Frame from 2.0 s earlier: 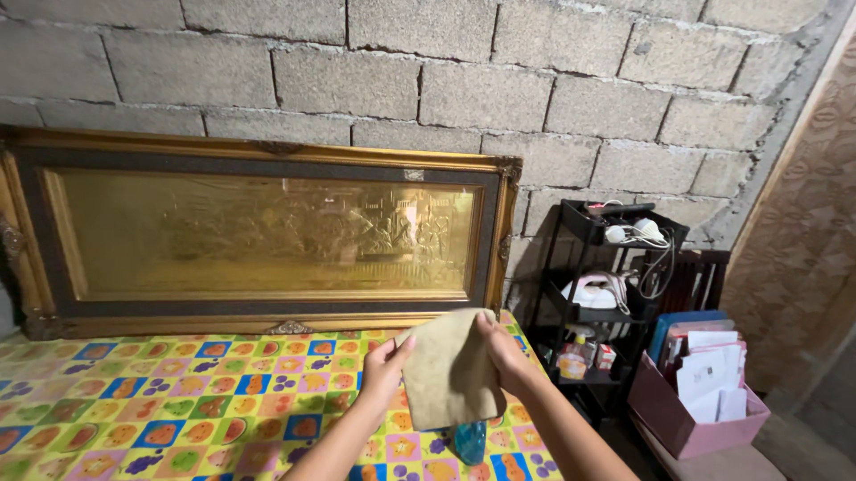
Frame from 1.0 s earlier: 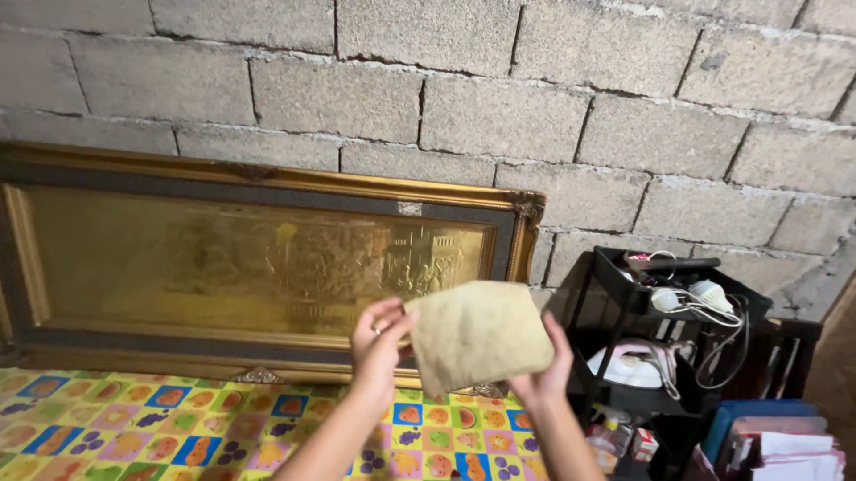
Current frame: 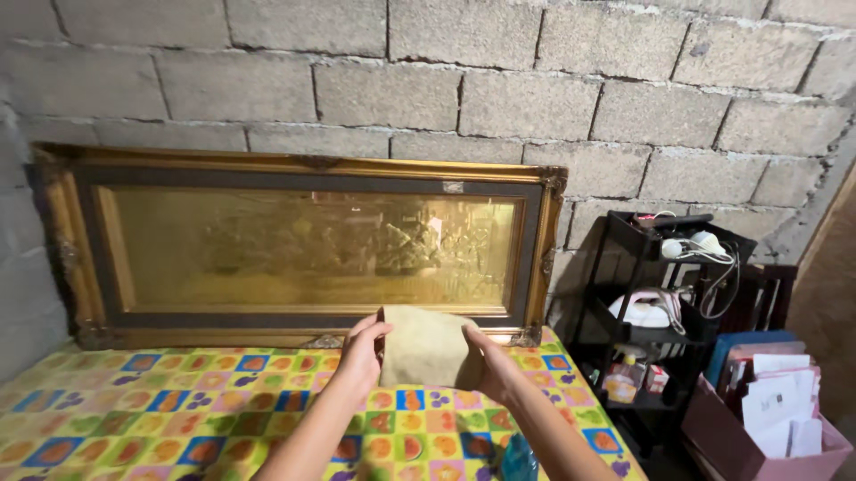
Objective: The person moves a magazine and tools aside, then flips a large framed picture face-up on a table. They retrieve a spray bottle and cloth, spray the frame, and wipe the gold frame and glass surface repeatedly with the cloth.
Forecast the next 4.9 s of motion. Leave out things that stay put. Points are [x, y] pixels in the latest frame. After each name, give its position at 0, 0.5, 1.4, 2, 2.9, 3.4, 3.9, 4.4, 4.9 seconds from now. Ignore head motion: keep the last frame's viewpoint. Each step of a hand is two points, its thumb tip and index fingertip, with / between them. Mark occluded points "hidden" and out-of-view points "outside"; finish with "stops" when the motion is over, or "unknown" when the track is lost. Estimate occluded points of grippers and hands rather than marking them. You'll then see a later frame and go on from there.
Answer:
beige cleaning cloth: [428, 347] [354, 362] outside outside outside [337, 433] [409, 404] [547, 334] [566, 299]
left hand: [388, 326]/[392, 318] [296, 345]/[294, 321] outside outside [147, 389]/[174, 398] [265, 351]/[316, 373] [373, 393]/[364, 330] [519, 299]/[511, 281] [535, 257]/[536, 247]
right hand: [470, 326]/[449, 335] [407, 329]/[403, 327] outside outside [345, 426]/[343, 403] [369, 355]/[364, 344] [453, 339]/[449, 330] [554, 308]/[531, 298] [566, 276]/[549, 265]

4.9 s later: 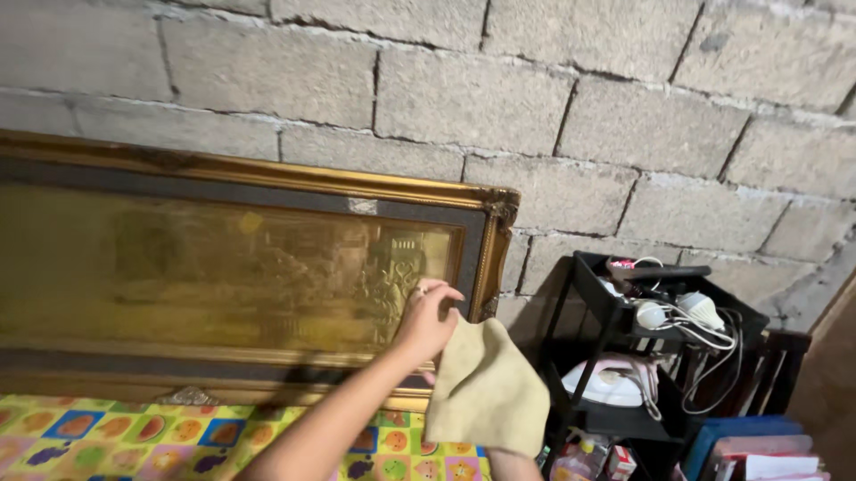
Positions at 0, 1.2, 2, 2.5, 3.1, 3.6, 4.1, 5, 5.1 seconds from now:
beige cleaning cloth: [487, 387] [492, 294] [502, 260] [506, 307] [572, 430] outside outside [619, 434] [589, 415]
left hand: [453, 316]/[457, 301] [441, 218]/[430, 183] [438, 226]/[432, 182] [437, 262]/[439, 222] [544, 380]/[588, 399] outside outside [596, 455]/[539, 393] [560, 432]/[513, 380]
right hand: [486, 357]/[467, 334] [501, 290]/[518, 270] [510, 257]/[527, 234] [510, 304]/[511, 283] [597, 384]/[560, 376] outside outside [664, 429]/[641, 368] [631, 392]/[612, 351]

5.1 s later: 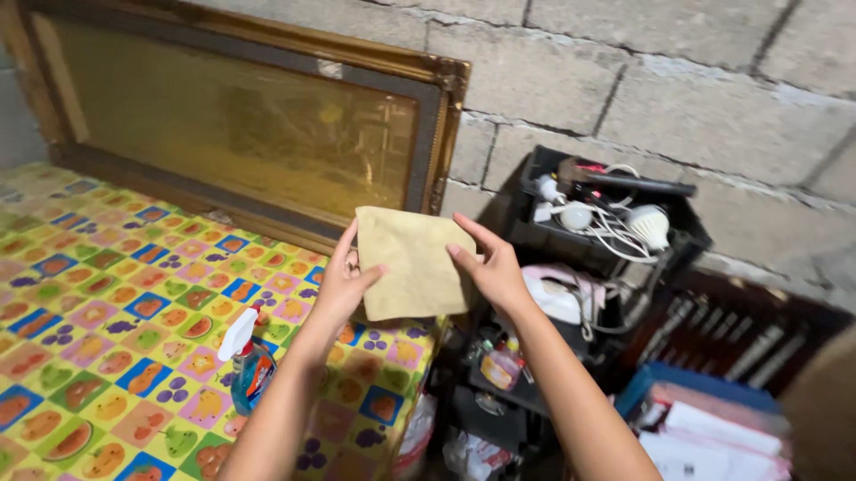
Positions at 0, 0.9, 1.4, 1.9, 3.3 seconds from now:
beige cleaning cloth: [412, 263] [407, 175] [430, 140] [444, 124] [435, 150]
left hand: [383, 269]/[360, 220] [419, 171]/[427, 170] [463, 147]/[440, 123] [464, 137]/[457, 119] [453, 178]/[446, 159]
right hand: [448, 250]/[454, 217] [451, 188]/[455, 181] [472, 169]/[472, 162] [456, 164]/[474, 146] [435, 169]/[437, 144]

